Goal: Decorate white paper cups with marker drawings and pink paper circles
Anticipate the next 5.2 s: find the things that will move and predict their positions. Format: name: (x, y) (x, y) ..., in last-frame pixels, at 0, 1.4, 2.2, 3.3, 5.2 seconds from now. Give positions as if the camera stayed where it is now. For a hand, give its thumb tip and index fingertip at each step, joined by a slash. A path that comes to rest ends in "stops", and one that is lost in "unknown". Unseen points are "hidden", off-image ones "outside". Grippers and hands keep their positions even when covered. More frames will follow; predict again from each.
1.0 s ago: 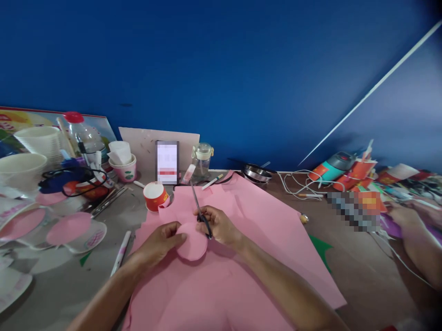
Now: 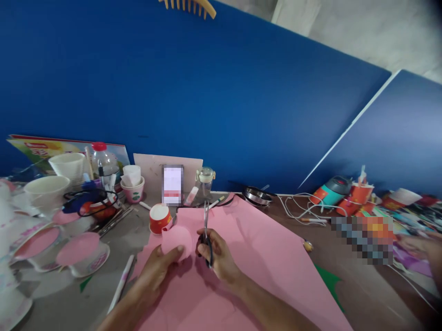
pink paper circle: (177, 243) (169, 241) (170, 242) (168, 240) hidden
black-handled scissors: (207, 235) (188, 261) stops
left hand: (186, 246)/(184, 251) (178, 242)/(180, 255) (178, 243)/(179, 255) (177, 244)/(175, 254) unknown
right hand: (195, 246)/(197, 236) (176, 272)/(179, 267) (178, 271)/(180, 268) stops

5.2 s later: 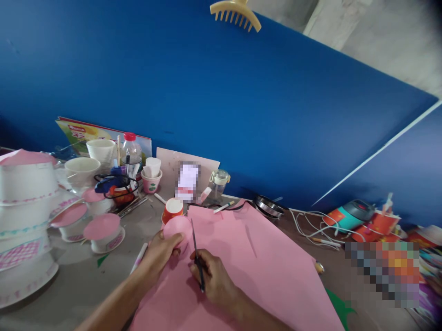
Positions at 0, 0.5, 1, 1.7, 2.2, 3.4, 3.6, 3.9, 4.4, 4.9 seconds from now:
pink paper circle: hidden (180, 234) (193, 252) (191, 242) (167, 223) (146, 210) (158, 214) (185, 235) (194, 243) (193, 246)
black-handled scissors: (197, 256) (204, 249) (217, 237) (218, 239) (222, 229) (215, 228) stops
right hand: (188, 264)/(190, 264) (197, 254)/(197, 252) (202, 248)/(208, 237) (206, 245)/(207, 239) (217, 236)/(220, 225) (189, 285)/(189, 279) (193, 269)/(189, 266) (200, 243)/(196, 236) (200, 241)/(199, 230) (198, 252)/(199, 234)

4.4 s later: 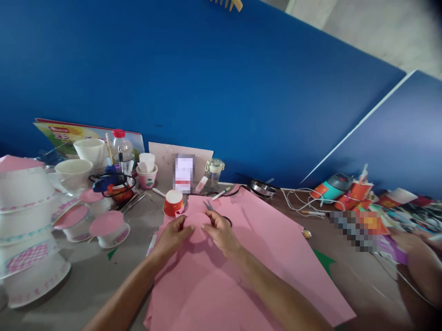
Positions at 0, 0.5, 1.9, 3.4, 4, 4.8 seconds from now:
pink paper circle: (197, 228) (197, 230) (201, 231) (193, 252) stops
plain white paper cup: (90, 151) (90, 151) (90, 151) hidden hidden (138, 165)
left hand: (196, 226)/(192, 229) (192, 222)/(186, 228) (170, 209)/(161, 200) (136, 118)/(137, 117) unknown
right hand: (202, 225)/(200, 216) (202, 235)/(201, 219) (206, 224)/(206, 218) (209, 234)/(204, 230) stops

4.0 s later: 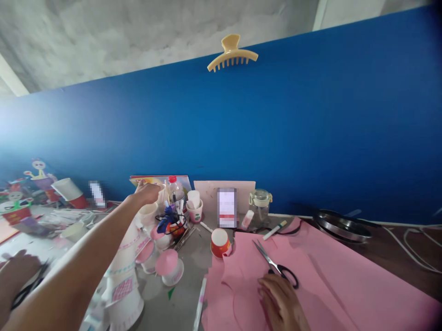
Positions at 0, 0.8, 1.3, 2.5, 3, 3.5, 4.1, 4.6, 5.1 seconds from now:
plain white paper cup: hidden (186, 212) (253, 285) (224, 258) (225, 272) (203, 255) (188, 249) (233, 282) (251, 293)
white marker with pink tip: (200, 305) (200, 305) (200, 305) (200, 305) (200, 305) (200, 305) (200, 305) (269, 253) (275, 255)
right hand: (265, 289)/(260, 283) (264, 291)/(258, 283) (262, 313)/(269, 273) (278, 281)/(273, 267) (276, 284)/(269, 273) (232, 314)/(225, 315) (199, 312)/(199, 305) (278, 269)/(268, 263) (276, 266)/(274, 265)

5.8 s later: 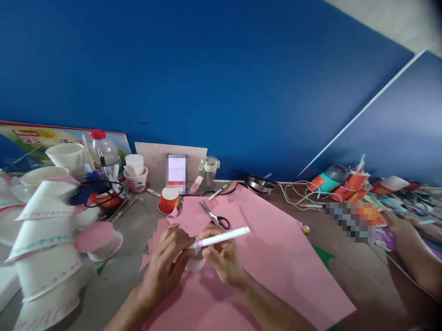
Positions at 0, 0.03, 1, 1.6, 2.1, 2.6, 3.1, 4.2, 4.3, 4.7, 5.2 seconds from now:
plain white paper cup: (195, 260) (195, 260) (196, 249) (200, 248) (192, 236) (186, 233) (188, 233) (189, 236) stops
white marker with pink tip: (221, 237) (221, 238) (208, 244) (217, 236) (216, 236) (215, 235) (217, 231) (218, 234) stops
left hand: (190, 249)/(198, 242) (190, 249)/(199, 243) (173, 224)/(173, 226) (200, 253)/(201, 226) (190, 237)/(198, 227) (186, 234)/(194, 216) (186, 235)/(195, 219) (189, 238)/(199, 223) stops
right hand: (202, 247)/(199, 243) (201, 249)/(198, 244) (193, 270)/(196, 232) (206, 244)/(206, 223) unknown

